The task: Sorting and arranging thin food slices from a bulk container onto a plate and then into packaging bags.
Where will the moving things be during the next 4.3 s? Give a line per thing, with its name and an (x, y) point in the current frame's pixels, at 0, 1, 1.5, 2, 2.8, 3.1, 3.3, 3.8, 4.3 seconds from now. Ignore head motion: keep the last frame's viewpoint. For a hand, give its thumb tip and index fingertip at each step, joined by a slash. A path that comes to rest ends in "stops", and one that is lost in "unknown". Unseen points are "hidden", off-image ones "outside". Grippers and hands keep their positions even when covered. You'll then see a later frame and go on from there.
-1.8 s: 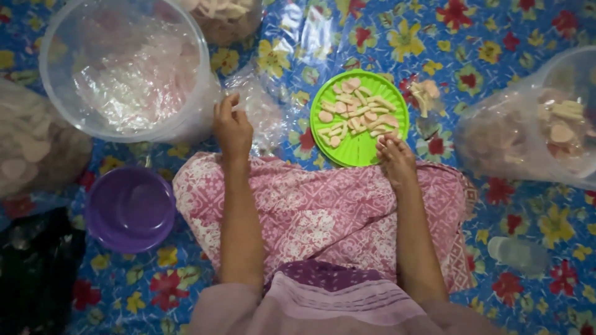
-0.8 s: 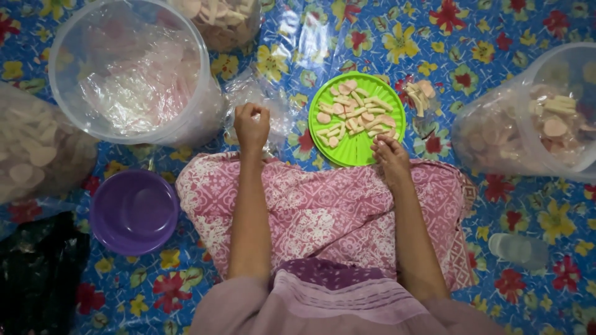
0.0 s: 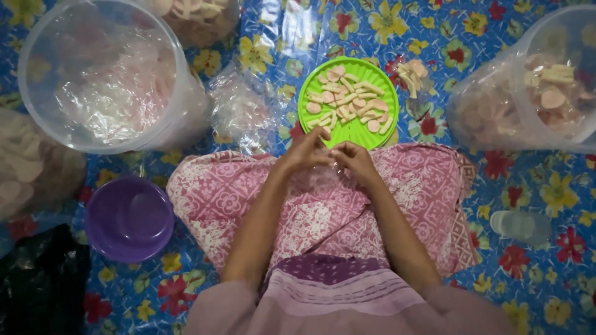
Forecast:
small clear plastic bag: (322, 173) (333, 152) (332, 148) (333, 150) (334, 151) (333, 147) (329, 137) (328, 130) (321, 123)
left hand: (334, 163)/(332, 137) (334, 148)/(333, 139) (324, 150)/(322, 139) (332, 148)/(328, 142) (330, 146)/(324, 145) (331, 146)/(328, 139) (322, 140)/(325, 132) (324, 137)/(322, 123) (316, 131)/(312, 117)
right hand: (333, 154)/(333, 150) (342, 142)/(341, 138) (345, 139)/(346, 138) (337, 144)/(339, 141) (336, 144)/(341, 145) (337, 149)/(333, 143) (339, 150)/(336, 148) (341, 140)/(337, 133) (324, 142)/(327, 129)

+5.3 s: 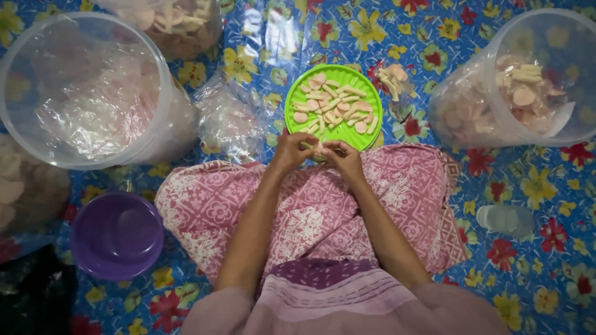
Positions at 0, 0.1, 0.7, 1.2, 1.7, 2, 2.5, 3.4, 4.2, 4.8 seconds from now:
small clear plastic bag: (318, 152) (317, 152) (319, 145) (318, 139) (317, 138) (318, 139) (322, 148) (318, 151) (314, 147) (313, 147)
pale food stick: hidden hidden hidden hidden (342, 124) (331, 137) (325, 147) hidden hidden hidden
left hand: (314, 154)/(317, 140) (316, 154)/(319, 141) (316, 150)/(319, 136) (315, 144)/(317, 132) (312, 142)/(315, 129) (314, 145)/(315, 129) (321, 154)/(320, 124) (322, 149)/(321, 142) (317, 143)/(316, 137) (319, 142)/(318, 136)
right hand: (322, 152)/(326, 145) (324, 152)/(327, 146) (339, 133)/(341, 127) (357, 119)/(354, 106) (347, 129)/(346, 122) (338, 142)/(337, 137) (334, 147)/(334, 145) (321, 157)/(327, 139) (348, 136)/(343, 129) (347, 137)/(350, 130)

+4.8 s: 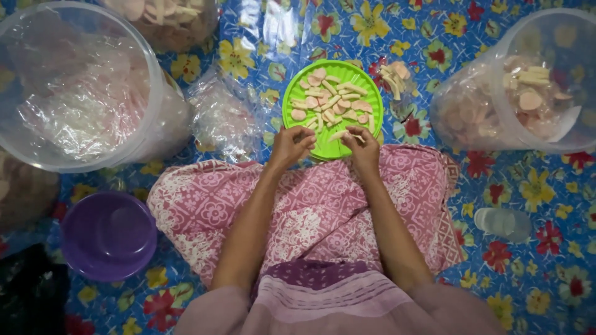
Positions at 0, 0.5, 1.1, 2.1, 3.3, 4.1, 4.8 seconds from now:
small clear plastic bag: (311, 145) (314, 148) (318, 151) (317, 155) (314, 152) (397, 77) (397, 77)
pale food stick: (339, 135) (330, 140) (324, 145) hidden hidden hidden hidden
left hand: (317, 141)/(316, 135) (319, 148)/(318, 141) (321, 150)/(321, 143) (323, 148)/(322, 144) (303, 131)/(305, 126) (285, 125)/(290, 122) (250, 124)/(237, 102)
right hand: (346, 135)/(349, 129) (340, 143)/(343, 137) (329, 148)/(332, 143) (323, 153)/(324, 149) (326, 153)/(325, 146) (376, 126)/(376, 120) (366, 133)/(366, 125)

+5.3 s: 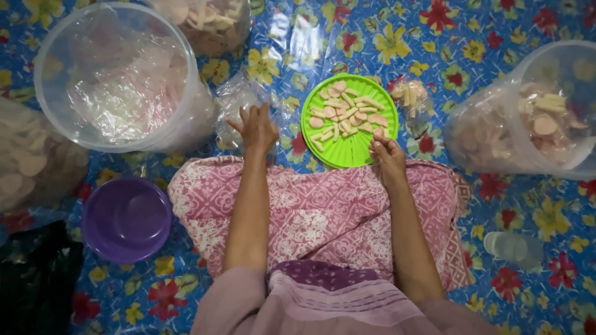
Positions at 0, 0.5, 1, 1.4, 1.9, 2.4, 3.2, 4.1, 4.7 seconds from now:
small clear plastic bag: (255, 112) (312, 143) (335, 148) (333, 141) (339, 159) (342, 157) (339, 153) (332, 128) (333, 127)
left hand: (268, 125)/(267, 109) (311, 132)/(308, 128) (331, 163)/(330, 138) (310, 139)/(306, 119) (339, 151)/(335, 150) (336, 148)/(332, 149) (336, 157)/(337, 132) (327, 135)/(321, 124) (328, 134)/(324, 122)
right hand: (376, 143)/(377, 136) (359, 146)/(357, 141) (345, 152)/(343, 154) (355, 147)/(354, 147) (342, 154)/(344, 152) (350, 149)/(346, 148) (349, 158)/(343, 154) (385, 113)/(383, 100) (369, 125)/(371, 113)

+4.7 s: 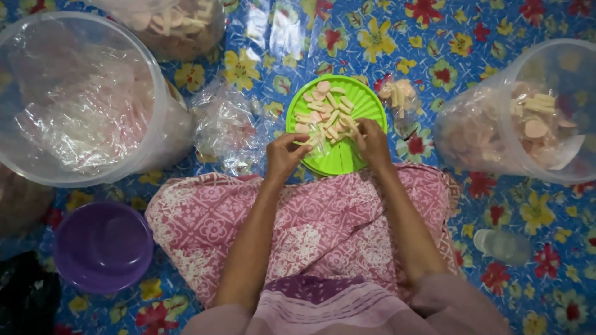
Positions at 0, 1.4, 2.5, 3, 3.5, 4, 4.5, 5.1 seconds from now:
small clear plastic bag: (317, 140) (321, 155) (317, 142) (317, 141) (321, 151) (321, 155) (320, 159) (311, 141)
left hand: (311, 149)/(306, 136) (317, 164)/(319, 152) (313, 150)/(312, 138) (311, 150)/(310, 137) (312, 158)/(314, 143) (316, 166)/(319, 145) (319, 166)/(323, 144) (305, 144)/(303, 127)
right hand: (354, 133)/(356, 121) (327, 161)/(328, 155) (339, 140)/(341, 133) (334, 140)/(333, 134) (333, 152)/(332, 146) (325, 158)/(329, 151) (326, 160)/(331, 153) (334, 144)/(332, 138)

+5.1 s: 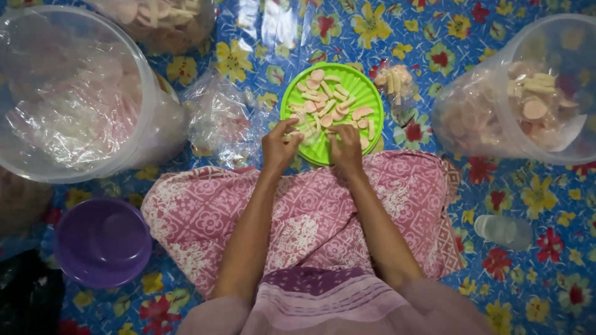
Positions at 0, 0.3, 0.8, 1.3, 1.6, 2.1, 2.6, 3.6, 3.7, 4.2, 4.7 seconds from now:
small clear plastic bag: (306, 133) (308, 135) (315, 138) (317, 143) (317, 144) (316, 147) (315, 150) (309, 158) (308, 157) (293, 132) (305, 140)
left hand: (301, 136)/(298, 119) (301, 137)/(297, 119) (309, 144)/(306, 126) (309, 151)/(311, 133) (307, 154)/(308, 129) (310, 154)/(311, 124) (318, 155)/(316, 134) (313, 158)/(313, 146) (312, 157)/(312, 145) (284, 132)/(278, 123) (296, 136)/(294, 126)
right hand: (330, 136)/(328, 129) (318, 144)/(317, 132) (329, 146)/(331, 136) (334, 150)/(334, 143) (332, 151)/(332, 143) (329, 151)/(328, 143) (319, 154)/(324, 140) (319, 154)/(324, 148) (318, 152)/(323, 146) (312, 151)/(306, 142) (320, 149)/(324, 140)

